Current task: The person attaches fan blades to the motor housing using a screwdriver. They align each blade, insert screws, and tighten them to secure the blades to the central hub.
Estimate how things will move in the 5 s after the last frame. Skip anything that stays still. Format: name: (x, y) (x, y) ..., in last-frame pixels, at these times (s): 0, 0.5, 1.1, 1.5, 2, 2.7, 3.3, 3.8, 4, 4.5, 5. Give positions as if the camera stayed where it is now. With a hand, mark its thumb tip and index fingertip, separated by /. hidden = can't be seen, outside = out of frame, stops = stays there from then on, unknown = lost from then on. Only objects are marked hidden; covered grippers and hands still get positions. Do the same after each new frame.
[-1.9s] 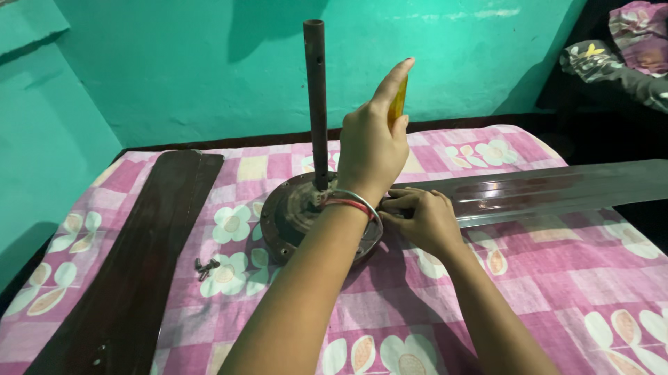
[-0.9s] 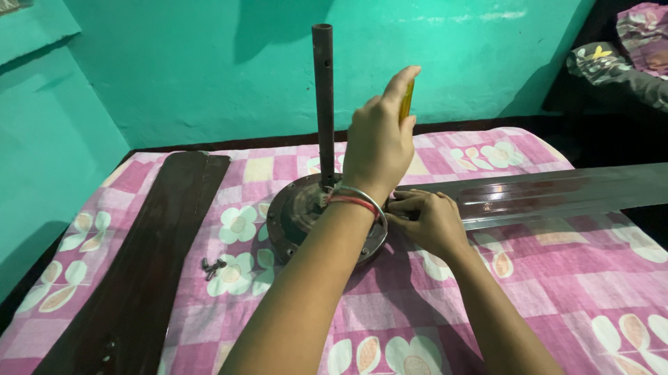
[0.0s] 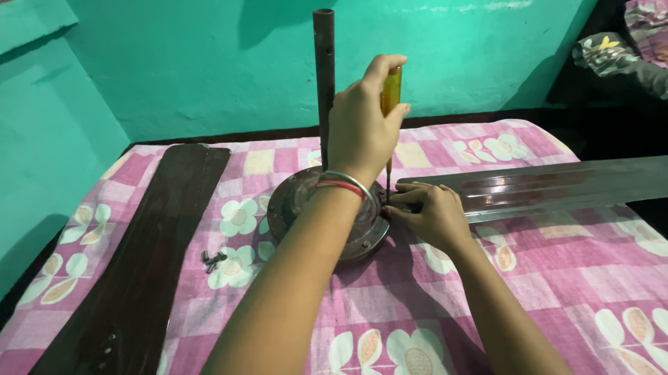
yellow-handled screwdriver: (390, 112) (391, 113) (404, 107) (412, 105) (409, 100) (408, 110) stops
left hand: (408, 103)/(399, 54) (409, 109)/(402, 56) (412, 110)/(409, 50) (421, 112)/(422, 53) (414, 107)/(413, 54) (423, 105)/(416, 56) (420, 109)/(418, 57) (422, 106)/(421, 53) (413, 108)/(417, 52) stops

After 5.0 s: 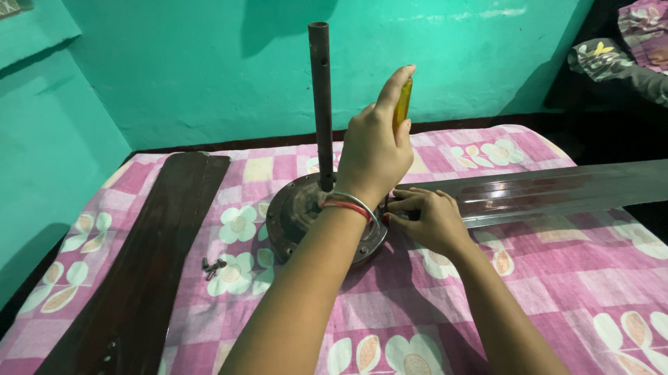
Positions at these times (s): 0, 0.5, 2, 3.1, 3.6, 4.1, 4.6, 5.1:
left hand: (407, 120)/(409, 65) (412, 122)/(417, 66) (415, 117)/(416, 63) (418, 116)/(411, 68) (425, 115)/(417, 65) (418, 119)/(419, 70) (422, 116)/(414, 67) (412, 117)/(398, 66)

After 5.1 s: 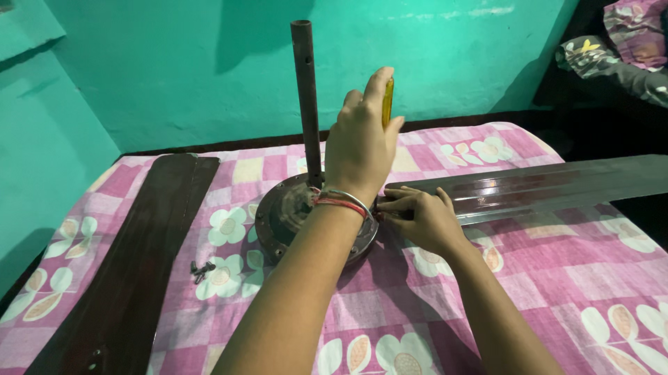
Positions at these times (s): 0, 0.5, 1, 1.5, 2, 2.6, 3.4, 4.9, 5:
yellow-handled screwdriver: (386, 120) (393, 117) (388, 124) (346, 162) (294, 279) (323, 316) stops
fan motor housing with downrod: (301, 214) (301, 214) (301, 214) (301, 214) (301, 214) (298, 221) (297, 224) (300, 232) (299, 230)
dark brown fan blade: (538, 187) (536, 189) (534, 193) (532, 202) (495, 199) (466, 207) (447, 195) (302, 128) (297, 126)
left hand: (400, 117)/(385, 66) (398, 123)/(392, 68) (400, 129)/(396, 74) (361, 159)/(334, 111) (294, 271)/(262, 251) (273, 280)/(272, 261) (263, 270)/(274, 250) (289, 293)/(296, 274) (280, 283)/(291, 266)
right hand: (385, 220)/(378, 210) (385, 219)/(377, 210) (377, 219)/(380, 210) (378, 218)/(378, 208) (378, 218)/(372, 206) (301, 287)/(298, 257) (303, 287)/(298, 265) (358, 272)/(341, 219) (354, 274)/(344, 217)

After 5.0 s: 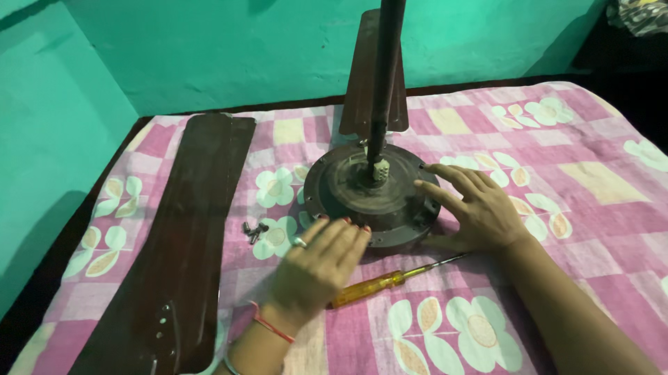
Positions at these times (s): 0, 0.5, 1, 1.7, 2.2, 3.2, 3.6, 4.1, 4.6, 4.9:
fan motor housing with downrod: (373, 192) (374, 194) (377, 193) (398, 191) (412, 187) stops
dark brown fan blade: (367, 78) (348, 79) (299, 85) (291, 96) stops
left hand: (350, 246)/(362, 229) (337, 237)/(341, 224) (336, 248)/(340, 221) (254, 209)/(245, 197) (241, 234)/(242, 225) (264, 241)/(267, 223) (265, 241)/(267, 235) (255, 234)/(258, 224) (257, 234)/(259, 221) (250, 233)/(256, 223)
right hand: (420, 238)/(416, 179) (417, 244)/(425, 154) (429, 242)/(426, 176) (437, 221)/(472, 154) (293, 240)/(277, 200) (277, 247)/(261, 230) (272, 244)/(264, 229) (279, 239)/(267, 221) (273, 233)/(267, 225) (276, 231)/(268, 221)

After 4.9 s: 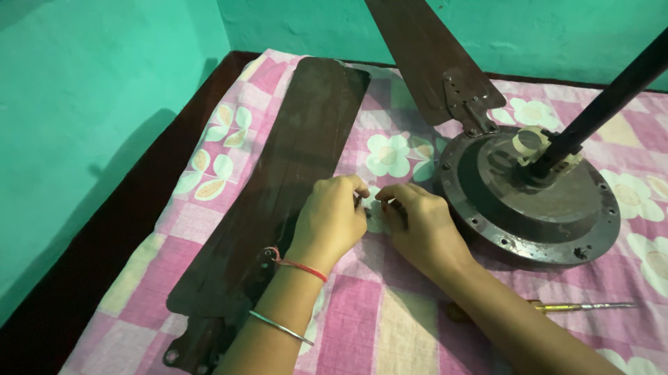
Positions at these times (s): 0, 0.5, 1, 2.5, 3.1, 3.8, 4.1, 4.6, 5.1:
dark brown fan blade: (280, 183) (287, 177) (283, 174) (293, 115) (340, 48) hidden outside outside outside
left hand: (357, 201)/(365, 192) (334, 206)/(298, 150) (333, 205)/(275, 165) (318, 179)/(265, 118) (381, 163)/(283, 78) unknown
right hand: (388, 208)/(381, 194) (381, 212)/(368, 192) (341, 248)/(338, 205) (330, 197)/(319, 137) (422, 165)/(389, 97) outside outside outside outside

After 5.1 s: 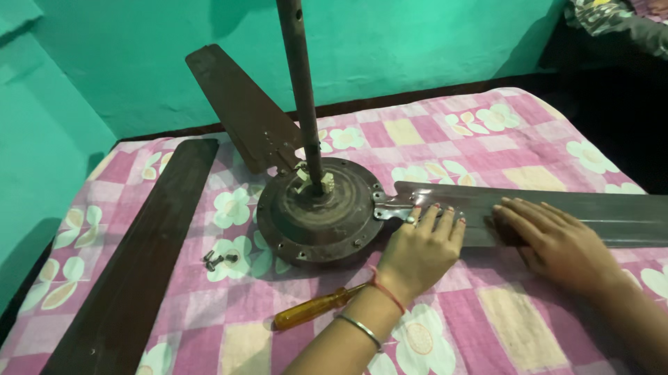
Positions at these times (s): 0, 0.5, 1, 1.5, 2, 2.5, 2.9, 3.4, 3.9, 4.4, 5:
dark brown fan blade: (538, 217) (514, 188) (497, 183) (493, 188) (493, 193) (434, 196) stops
small dark screw: hidden (229, 259) (229, 259) (229, 259) (229, 259) (229, 259) (229, 259) (229, 248) (308, 216) (389, 182) (377, 190)
left hand: (449, 234)/(458, 218) (406, 233)/(406, 205) (385, 235)/(387, 209) (384, 237)/(384, 209) (390, 244)/(394, 220) (207, 185)/(212, 192) (174, 199)/(187, 209) (175, 200)/(188, 209) (184, 190)/(189, 201) (379, 272)/(361, 279) (318, 300)/(319, 299)
right hand: (509, 241)/(492, 202) (497, 218)/(478, 183) (485, 218)/(470, 186) (487, 217)/(466, 188) (476, 221)/(470, 185) (413, 244)/(403, 206) (220, 243)/(212, 237) (218, 255)/(214, 253) (237, 235)/(230, 226) (388, 183)/(385, 172) (378, 188)/(376, 178)

